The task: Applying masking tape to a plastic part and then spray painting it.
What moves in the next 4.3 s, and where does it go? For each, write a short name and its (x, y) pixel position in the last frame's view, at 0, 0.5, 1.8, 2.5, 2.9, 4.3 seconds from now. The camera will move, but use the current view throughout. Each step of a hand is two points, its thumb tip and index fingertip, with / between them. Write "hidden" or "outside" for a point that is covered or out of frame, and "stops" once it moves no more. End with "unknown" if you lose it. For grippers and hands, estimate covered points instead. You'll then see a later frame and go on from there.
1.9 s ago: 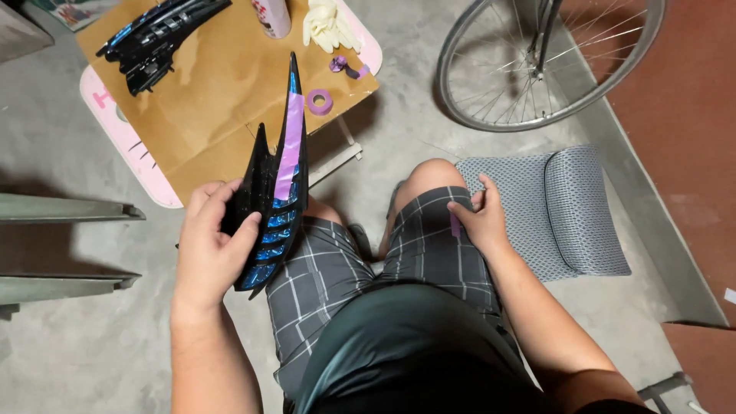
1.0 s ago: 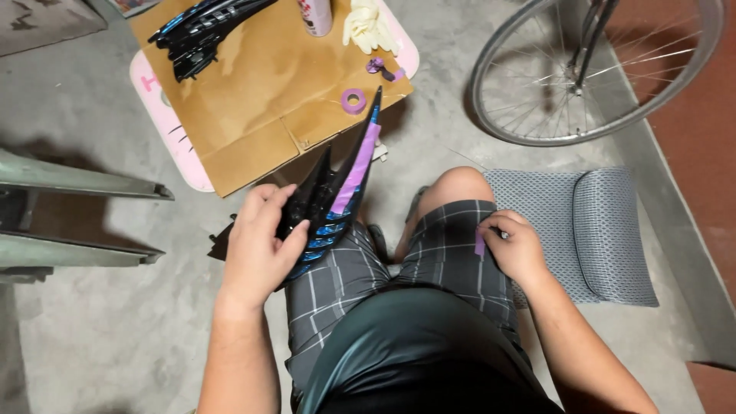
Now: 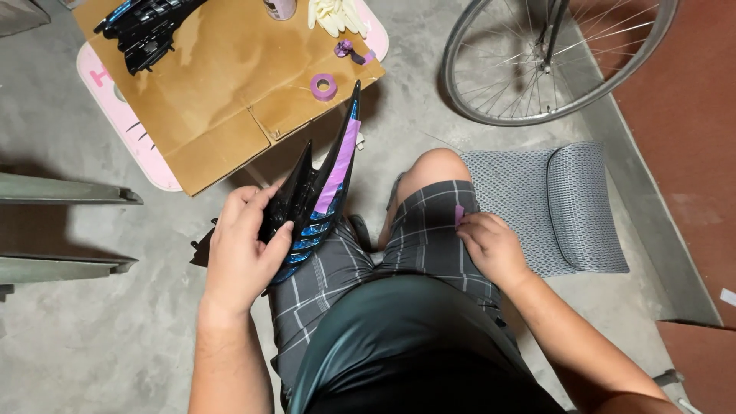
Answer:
black and blue plastic wing part with purple tape: (306, 205) (304, 207) (297, 224) (312, 242) (318, 238) (318, 235)
purple tape strip: (459, 216) (461, 220) (465, 188) (417, 167) (408, 155) (398, 137)
left hand: (290, 227)/(277, 192) (286, 229)/(272, 196) (275, 241)/(271, 204) (291, 260)/(291, 223) (294, 259)/(288, 221) (295, 259)/(286, 220)
right hand: (460, 230)/(459, 230) (471, 209)/(467, 208) (479, 189)/(492, 189) (427, 145)/(449, 141) (418, 139)/(438, 135) (399, 134)/(423, 127)

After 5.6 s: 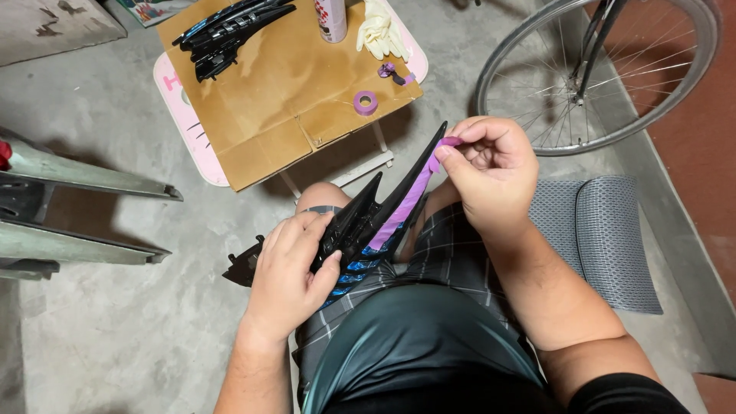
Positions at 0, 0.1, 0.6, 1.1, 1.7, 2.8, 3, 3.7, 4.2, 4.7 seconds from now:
black and blue plastic wing part with purple tape: (360, 233) (359, 234) (361, 235) (363, 235) (341, 228) (334, 224) (331, 223) (319, 213) (301, 204) (271, 131)
purple tape strip: (442, 151) (441, 151) (445, 152) (445, 148) (402, 128) (393, 122) (391, 121) (391, 121) (363, 115) (309, 65)
left hand: (338, 252)/(334, 216) (338, 252)/(334, 216) (339, 250)/(337, 216) (341, 251)/(340, 215) (328, 245)/(326, 212) (317, 241)/(314, 208) (317, 240)/(314, 207) (307, 235)/(296, 205) (292, 222)/(279, 191) (267, 129)/(263, 114)
right hand: (444, 148)/(468, 141) (443, 148)/(467, 142) (450, 149)/(471, 130) (428, 173)/(463, 117) (508, 175)/(507, 202) (428, 194)/(432, 175) (415, 209)/(420, 184) (405, 231)/(407, 199) (436, 184)/(435, 177) (385, 122)/(380, 115)

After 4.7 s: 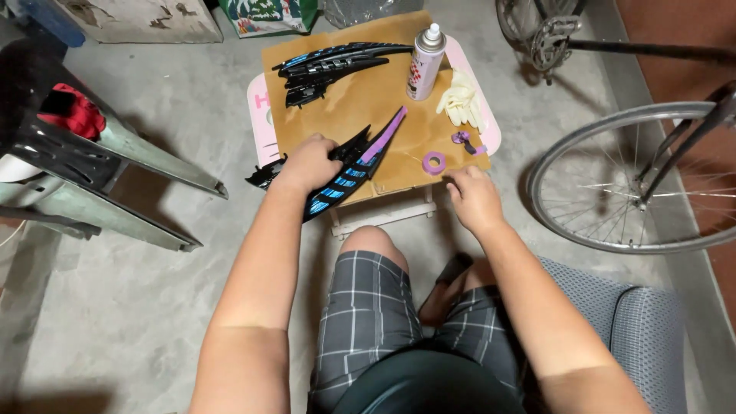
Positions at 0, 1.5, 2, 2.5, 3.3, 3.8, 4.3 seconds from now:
purple masking tape roll: (434, 162) (430, 225) (426, 233) (407, 224) (415, 227) (400, 198) (440, 145)
short purple tape strip: hidden hidden hidden (423, 229) hidden hidden (461, 264)
left hand: (339, 165)/(338, 149) (433, 246)/(427, 233) (430, 253)/(418, 245) (412, 234)/(396, 231) (415, 238)/(393, 235) (407, 198)/(402, 197) (436, 146)/(422, 146)
right hand: (452, 185)/(448, 177) (441, 232)/(445, 220) (433, 230)/(429, 220) (435, 227)/(431, 232) (413, 232)/(415, 227) (454, 290)/(440, 283) (462, 267)/(460, 259)

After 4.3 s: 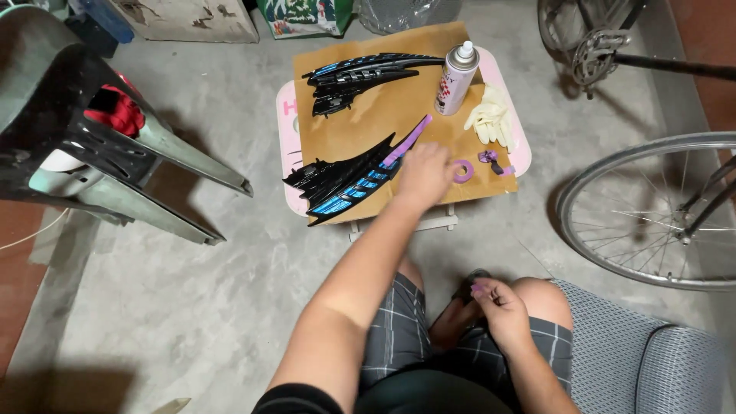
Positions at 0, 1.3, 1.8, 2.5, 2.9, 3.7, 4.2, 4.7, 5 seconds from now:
black and blue plastic wing part with purple tape: (357, 175) (368, 180) (427, 209) (436, 213) (429, 238) (414, 245) stops
purple tape strip: (421, 125) hidden hidden hidden (409, 116) (355, 103) (356, 116) (362, 106) (383, 107)
short purple tape strip: (477, 289) (481, 292) (475, 259) (480, 261) (468, 271) (470, 289) (473, 280) (484, 281) (450, 254)
left hand: (459, 166)/(444, 165) (317, 222)/(304, 214) (360, 284)/(338, 284) (390, 297)/(383, 281) (390, 281)/(407, 261) (411, 270)/(410, 240) (405, 264)/(405, 237) (407, 273)/(407, 244) (415, 275)/(411, 255)
right hand: (477, 291)/(476, 283) (481, 274)/(478, 270) (488, 243)/(485, 241) (493, 242)/(495, 238) (472, 260)/(476, 251) (474, 277)/(477, 274) (480, 270)/(486, 259) (488, 268)/(494, 264) (454, 246)/(465, 216)

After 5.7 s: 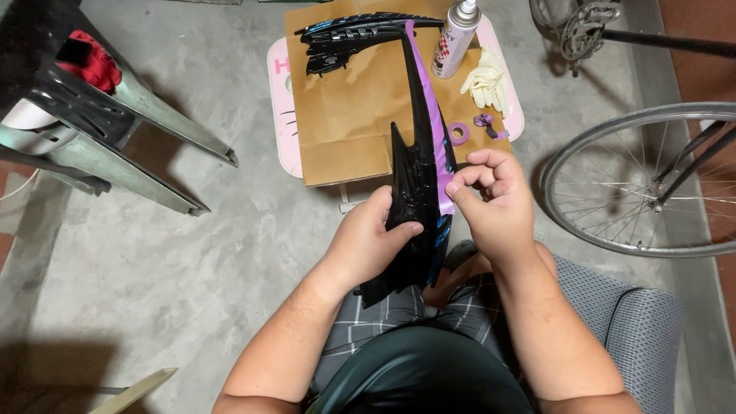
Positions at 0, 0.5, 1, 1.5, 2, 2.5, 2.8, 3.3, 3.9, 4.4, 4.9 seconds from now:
black and blue plastic wing part with purple tape: (423, 186) (426, 186) (426, 188) (421, 200) (382, 201) (363, 191) (353, 183) (354, 183) (357, 187) (365, 191) (391, 195)
purple masking tape roll: (458, 133) (458, 133) (458, 133) (458, 133) (458, 133) (451, 131) (449, 132) (446, 136) (449, 146) (450, 150) (459, 150)
purple tape strip: (414, 44) (420, 44) (419, 51) (397, 66) (352, 84) (312, 70) (295, 68) (298, 74) hidden hidden (326, 51)
short purple tape strip: (445, 194) (445, 196) (448, 199) (439, 196) (398, 193) (378, 189) (371, 177) (372, 175) (379, 182) (384, 188) (409, 212)
left hand: (417, 224)/(409, 206) (419, 223)/(409, 204) (423, 225)/(417, 206) (418, 224)/(420, 199) (381, 222)/(378, 199) (367, 218)/(361, 191) (367, 206)/(358, 194) (358, 202)/(361, 193) (362, 210)/(352, 191) (366, 212)/(363, 190) (378, 226)/(390, 195)
right hand: (450, 186)/(471, 156) (448, 186)/(468, 160) (448, 182)/(466, 166) (436, 207)/(466, 159) (471, 188)/(473, 180) (450, 148)/(460, 138) (452, 147)/(458, 139) (455, 152)/(462, 143) (458, 159)/(463, 153) (459, 161)/(465, 154) (465, 163)/(471, 158)

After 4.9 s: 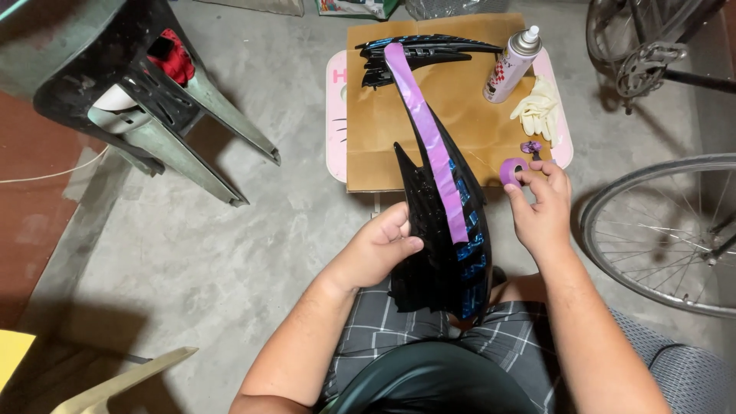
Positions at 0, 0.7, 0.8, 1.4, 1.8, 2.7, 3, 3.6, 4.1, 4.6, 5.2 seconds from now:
black and blue plastic wing part with purple tape: (442, 207) (438, 210) (436, 213) (423, 168) (404, 163) (408, 150) stops
purple masking tape roll: (514, 173) (516, 176) (516, 176) (526, 188) (550, 210) (500, 201) (507, 218) (502, 227) (489, 231) (480, 233) (477, 231)
purple tape strip: (401, 68) (397, 79) (391, 88) (407, 63) (457, 96) (476, 104) stops
short purple tape strip: (458, 225) (454, 200) (451, 194) (437, 155) (424, 158) (430, 147) stops
left hand: (422, 237)/(437, 208) (421, 225)/(431, 205) (421, 220)/(429, 201) (415, 170)/(417, 157) (402, 154)/(405, 146) (475, 214)/(484, 198) (479, 225)/(493, 212) (490, 251)/(477, 242) (484, 244)/(460, 246) (467, 244)/(452, 246) (464, 251)/(448, 244)
right hand: (510, 187)/(517, 182) (512, 191)/(518, 186) (511, 191)/(518, 185) (516, 202)/(522, 197) (532, 230)/(539, 223) (495, 228)/(513, 206) (496, 237)/(503, 221) (504, 234)/(508, 239) (502, 241)/(506, 245) (499, 247)/(500, 251) (470, 251)/(470, 239)

